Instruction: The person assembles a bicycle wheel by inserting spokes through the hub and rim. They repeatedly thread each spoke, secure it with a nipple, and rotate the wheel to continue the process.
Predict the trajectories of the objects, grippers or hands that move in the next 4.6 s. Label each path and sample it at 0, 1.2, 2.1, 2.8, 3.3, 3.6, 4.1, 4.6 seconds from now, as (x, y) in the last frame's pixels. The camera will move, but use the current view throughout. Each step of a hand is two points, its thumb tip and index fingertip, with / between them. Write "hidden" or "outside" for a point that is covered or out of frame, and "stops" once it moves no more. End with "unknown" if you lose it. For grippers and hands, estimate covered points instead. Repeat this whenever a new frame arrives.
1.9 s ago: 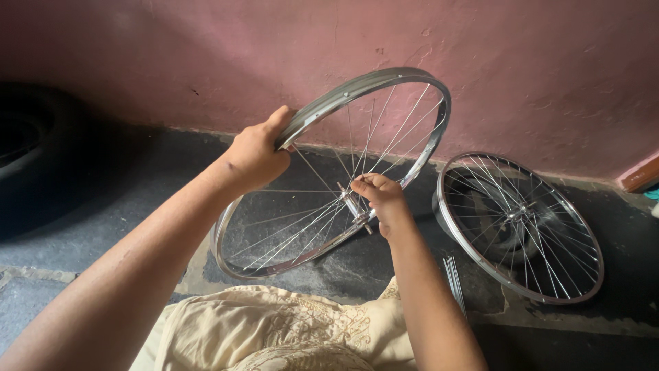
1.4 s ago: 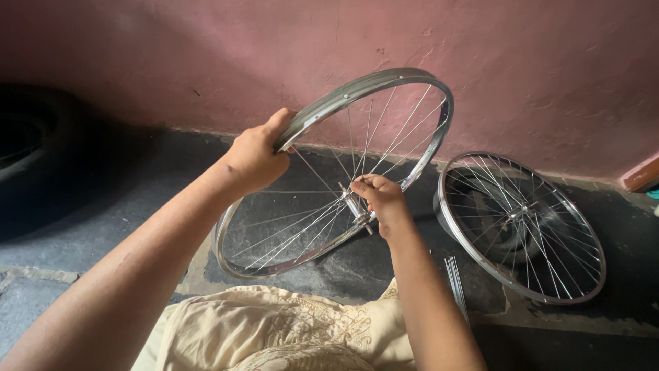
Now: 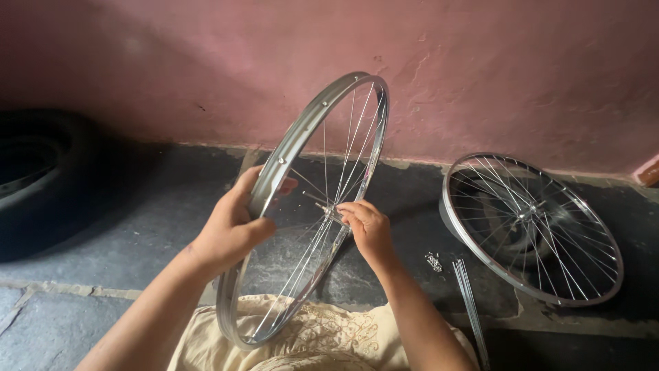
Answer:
partly laced silver bicycle wheel: (309, 208) (309, 208) (296, 208) (346, 201) (352, 213) (356, 213) (343, 221) (354, 219)
left hand: (269, 227)/(283, 175) (240, 292)/(275, 239) (216, 314)/(245, 256) (363, 224)/(363, 194) (376, 264)/(392, 251) (393, 261)/(397, 257) (390, 285)/(394, 280) (400, 265)/(405, 265)
right hand: (345, 211)/(340, 206) (456, 296)/(458, 289) (440, 281)/(446, 281) (364, 346)/(364, 335) (376, 370)/(370, 360) (407, 370)/(402, 361) outside (450, 296)/(453, 283)

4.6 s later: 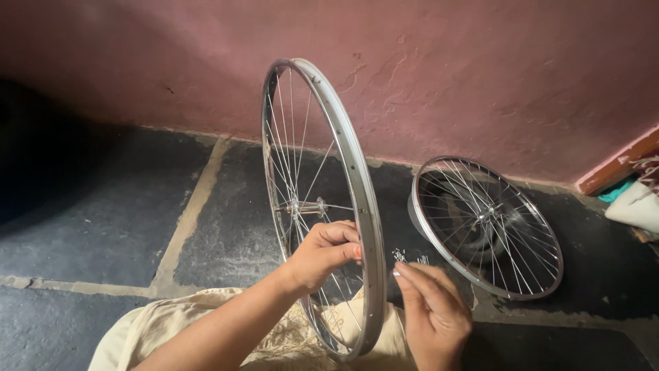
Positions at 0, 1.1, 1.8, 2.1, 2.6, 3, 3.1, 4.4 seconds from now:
partly laced silver bicycle wheel: (321, 208) (315, 209) (314, 209) (315, 210) (315, 210) (314, 209) (314, 210) (268, 201)
small silver spoke nipple: (396, 273) (359, 255) hidden hidden hidden hidden hidden hidden
left hand: (360, 252)/(365, 253) (355, 251)/(359, 252) (354, 257)/(366, 253) (356, 257)/(368, 254) (352, 259)/(364, 256) (351, 259)/(361, 251) (352, 258)/(362, 254) (217, 290)/(215, 215)
right hand: (402, 280)/(405, 269) (363, 268)/(363, 258) (371, 291)/(364, 268) (360, 325)/(393, 295) (346, 329)/(383, 299) (344, 329)/(378, 298) (343, 330)/(376, 298) (395, 294)/(401, 280)

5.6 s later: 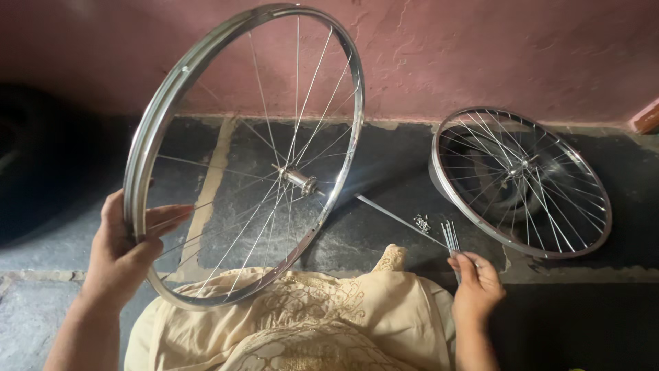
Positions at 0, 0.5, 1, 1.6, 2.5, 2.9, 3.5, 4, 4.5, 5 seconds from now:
partly laced silver bicycle wheel: (252, 160) (248, 160) (250, 161) (262, 166) (261, 167) (280, 175) (295, 176) (308, 167) (298, 182) (290, 182)
thin metal spoke: (406, 223) (367, 212) (368, 212) (333, 188) (324, 179) (281, 167) (272, 151) (274, 149) (263, 160) (261, 157)
left hand: (155, 246)/(145, 182) (146, 249)/(136, 185) (150, 250)/(142, 189) (169, 248)/(162, 196) (179, 251)/(169, 197) (215, 271)/(206, 214) (252, 159)/(259, 151) (236, 158)/(243, 156) (240, 152)/(244, 150) (222, 140)/(225, 141)
right hand: (463, 258)/(464, 254) (431, 247)/(429, 242) (432, 243)/(430, 238) (387, 211)/(381, 207) (390, 193)/(382, 192) (324, 184)/(335, 175) (332, 185)/(335, 172) (338, 183)/(341, 170) (333, 187)/(333, 172) (330, 189)/(342, 173)

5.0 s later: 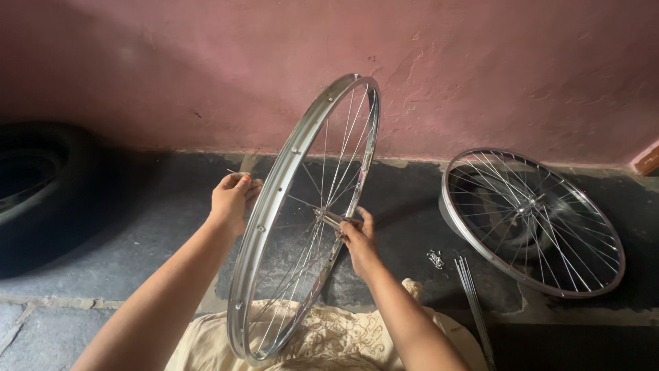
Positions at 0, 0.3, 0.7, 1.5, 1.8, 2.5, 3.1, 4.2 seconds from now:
partly laced silver bicycle wheel: (307, 216) (304, 216) (303, 216) (300, 216) (302, 215) (305, 206) (309, 199) (312, 189)
thin metal spoke: (280, 193) (278, 193) (302, 168) (315, 164) (317, 171) (295, 193) (280, 223) (287, 218)
left hand: (246, 177)/(249, 178) (246, 175)/(245, 176) (303, 139)/(283, 136) (314, 135)/(323, 135) (298, 142)/(317, 135) (271, 230)/(272, 180) (252, 242)/(254, 206) (260, 208)/(291, 174)
right hand: (344, 224)/(355, 209) (343, 224)/(350, 212) (338, 223)/(335, 219) (335, 226)/(331, 219) (335, 225)/(332, 216) (338, 224)/(335, 219) (339, 224)/(335, 219) (345, 220)/(343, 213)

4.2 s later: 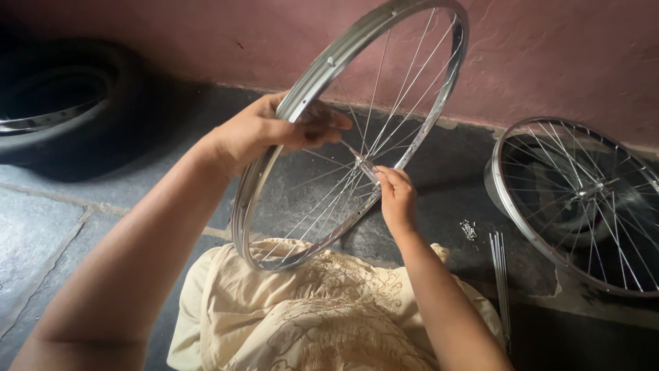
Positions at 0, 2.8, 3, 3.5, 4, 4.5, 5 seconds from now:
partly laced silver bicycle wheel: (352, 134) (332, 155) (329, 154) (322, 148) (337, 149) (363, 131) (365, 130)
left hand: (299, 143)/(334, 111) (299, 157)/(329, 114) (298, 171)/(323, 122) (288, 191)/(309, 139) (291, 215)/(325, 153) (366, 156)/(389, 113) (366, 134)/(391, 93)
right hand: (381, 174)/(380, 167) outside (381, 242)/(376, 234) (468, 241)/(477, 239) (465, 238)/(470, 242) (425, 249)/(423, 241) (284, 314)/(283, 313)

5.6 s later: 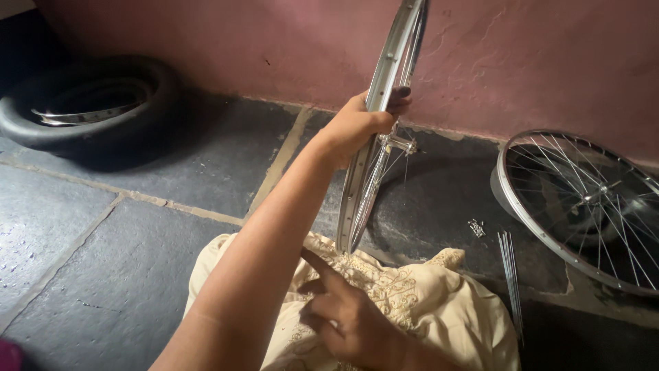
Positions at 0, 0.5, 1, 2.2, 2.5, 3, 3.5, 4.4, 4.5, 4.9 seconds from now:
partly laced silver bicycle wheel: (381, 124) (392, 129) (402, 151) (396, 159) (401, 158) (398, 156) (395, 156) stops
small silver spoke nipple: hidden hidden hidden hidden (469, 250) (435, 212) stops
left hand: (388, 125)/(408, 94) (396, 153)/(413, 116) (407, 206)/(430, 193) (421, 213)/(428, 211) (428, 215)/(433, 215) (426, 210)/(435, 208) (426, 213)/(436, 211) (424, 210)/(434, 209) stops
right hand: (305, 317)/(310, 319) (331, 281)/(334, 278) (385, 281)/(384, 276) (426, 300)/(425, 289) (471, 258)/(480, 245) (437, 220)/(443, 209) (434, 218)/(442, 211) (434, 216)/(440, 209) stops

